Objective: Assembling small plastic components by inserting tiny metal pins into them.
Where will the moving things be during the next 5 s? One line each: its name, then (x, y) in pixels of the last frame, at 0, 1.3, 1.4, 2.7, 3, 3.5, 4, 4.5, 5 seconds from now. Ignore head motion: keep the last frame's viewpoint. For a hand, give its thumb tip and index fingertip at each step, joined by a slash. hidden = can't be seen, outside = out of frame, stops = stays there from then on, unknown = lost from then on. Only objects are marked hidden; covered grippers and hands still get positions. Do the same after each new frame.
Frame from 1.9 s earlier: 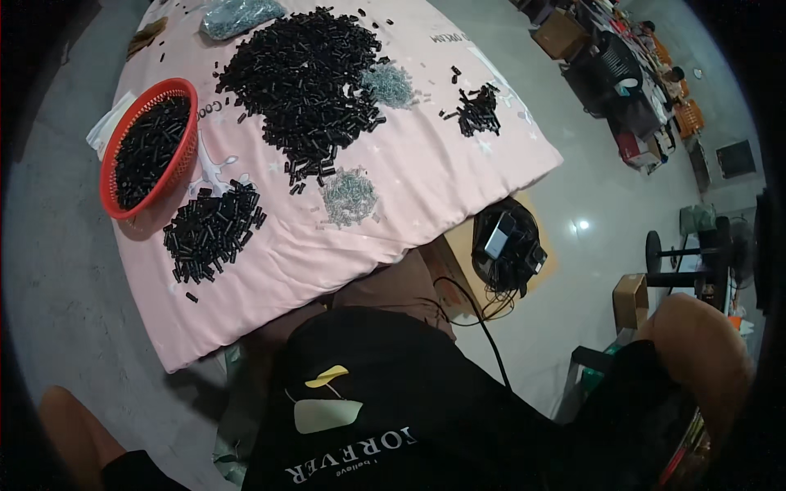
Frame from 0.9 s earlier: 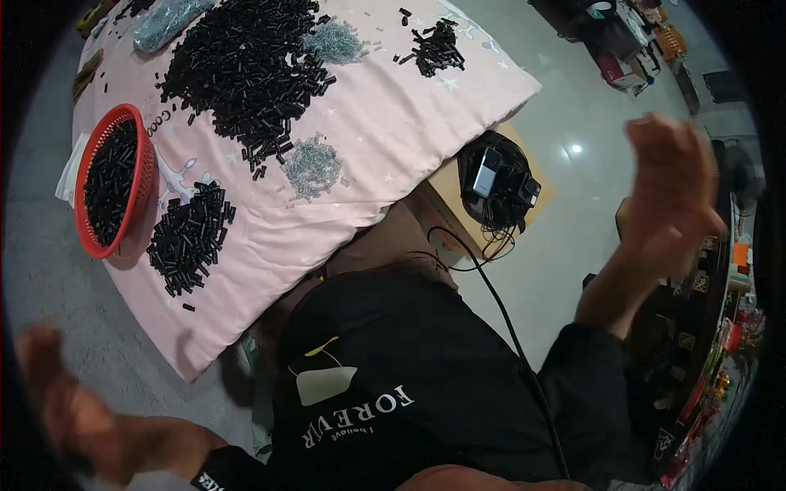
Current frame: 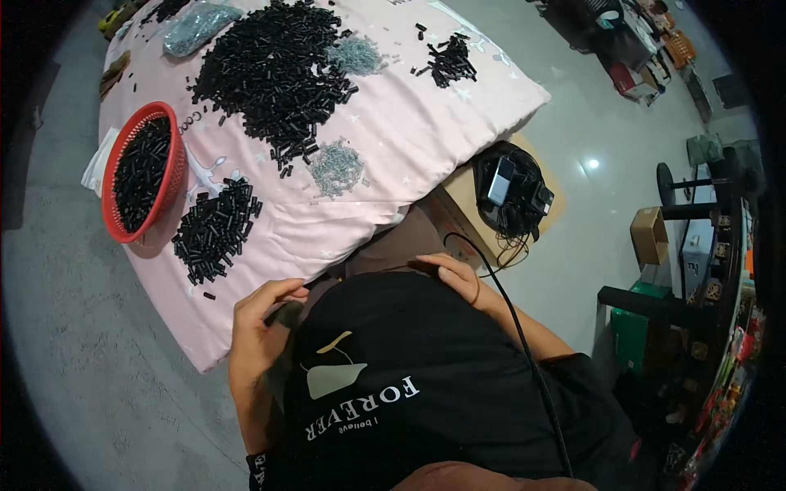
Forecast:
small black plastic tube: hidden hidden hidden hidden hidden hidden (335, 139) (349, 130) (347, 140)
left hand: (292, 307)/(298, 282) (288, 288)/(289, 269) (283, 276)/(284, 260) (282, 180)/(293, 162) (277, 199)/(283, 181) (284, 205)/(285, 193) (298, 196)/(303, 184) (293, 202)/(297, 188) (298, 193)/(300, 177)
right hand: (435, 272)/(420, 259) (380, 92)/(373, 87) (366, 104)/(359, 100) (360, 139)/(350, 135) (324, 147)/(320, 142) (333, 136)/(333, 134) (345, 135)/(337, 132) (354, 130)/(348, 128) (351, 142)/(342, 139)

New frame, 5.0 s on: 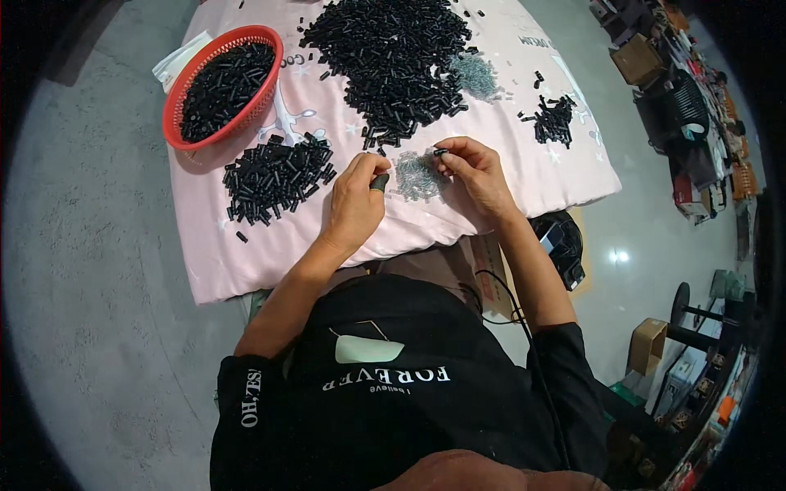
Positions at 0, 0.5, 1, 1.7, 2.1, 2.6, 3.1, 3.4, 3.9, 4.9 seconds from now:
left hand: (374, 180)/(383, 166) (405, 173)/(419, 156) (409, 171)/(425, 155) (342, 152)/(355, 143) (365, 154)/(380, 148) (398, 159)/(413, 147) (411, 165)/(427, 153) (417, 168)/(427, 160) stops

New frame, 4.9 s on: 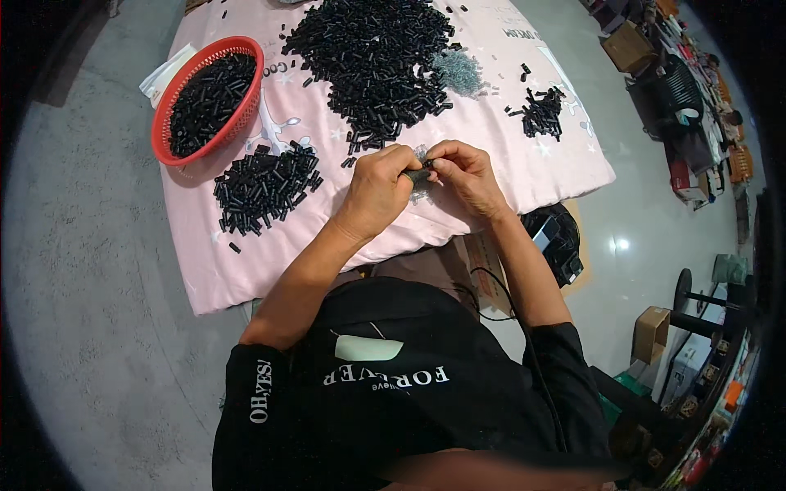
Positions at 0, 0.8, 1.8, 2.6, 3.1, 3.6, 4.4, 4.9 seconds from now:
left hand: (401, 175)/(411, 167) (421, 171)/(419, 167) (413, 176)/(434, 155) (419, 178)/(439, 155) (418, 178)/(440, 155) (418, 174)/(438, 154) (279, 167)/(278, 147) (313, 169)/(309, 142)

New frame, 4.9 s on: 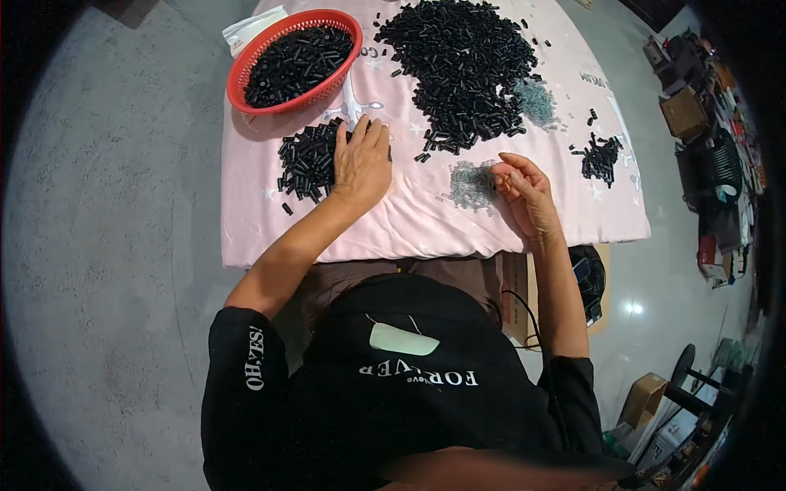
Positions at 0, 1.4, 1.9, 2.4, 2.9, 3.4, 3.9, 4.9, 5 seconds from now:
handful of black plastic tubes: hidden hidden hidden hidden hidden (338, 145) (339, 140) (280, 35) (280, 31)
left hand: (382, 155)/(384, 129) (406, 163)/(406, 148) (420, 146)/(423, 134) (418, 146)/(423, 130) (377, 165)/(369, 134) (366, 155)/(369, 146) (366, 148)/(367, 141) (289, 26)/(292, 22) (290, 24)/(292, 23)

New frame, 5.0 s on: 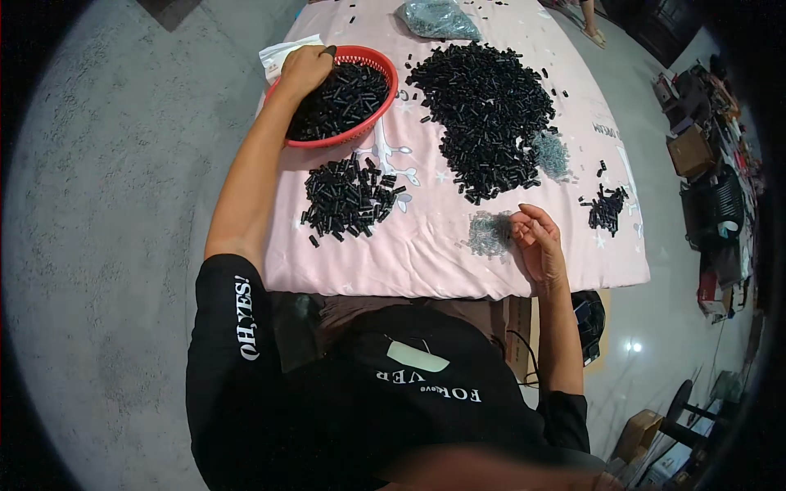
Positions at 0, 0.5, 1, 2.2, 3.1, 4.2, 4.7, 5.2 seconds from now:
handful of black plastic tubes: hidden hidden hidden (341, 195) (341, 189) (306, 71) hidden hidden
left hand: (329, 57)/(330, 56) (340, 93)/(346, 69) (317, 84)/(327, 61) (356, 205)/(352, 187) (348, 189)/(347, 180) (313, 68)/(318, 57) (358, 242)/(340, 184) (365, 215)/(360, 182)

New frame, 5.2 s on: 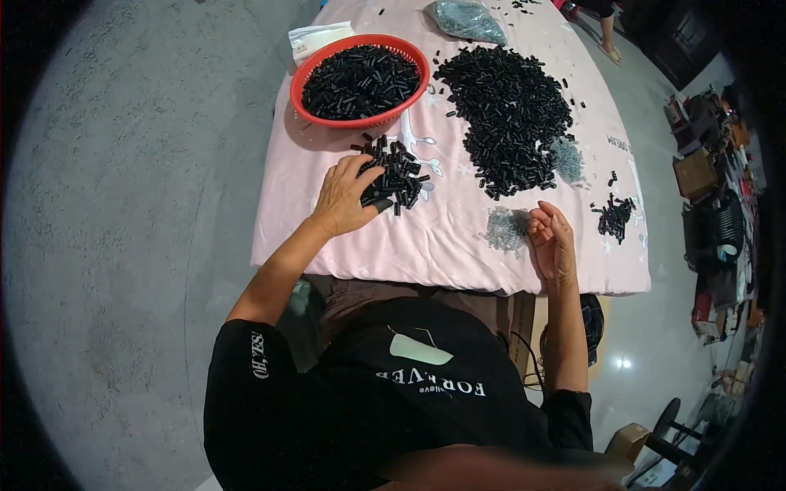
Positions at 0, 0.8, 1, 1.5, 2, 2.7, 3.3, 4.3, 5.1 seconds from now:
handful of black plastic tubes: (366, 182) (359, 178) (360, 177) (352, 63) hidden hidden hidden hidden hidden
handful of black plastic tubes: hidden hidden hidden hidden hidden (377, 179) (374, 183) (368, 176) (343, 46)
left hand: (384, 203)/(383, 169) (368, 179)/(368, 171) (366, 174)/(368, 166) (358, 62)/(359, 54) (358, 52)/(359, 33) (387, 204)/(388, 149) (390, 210)/(388, 172) (370, 174)/(371, 170) (352, 39)/(354, 37)

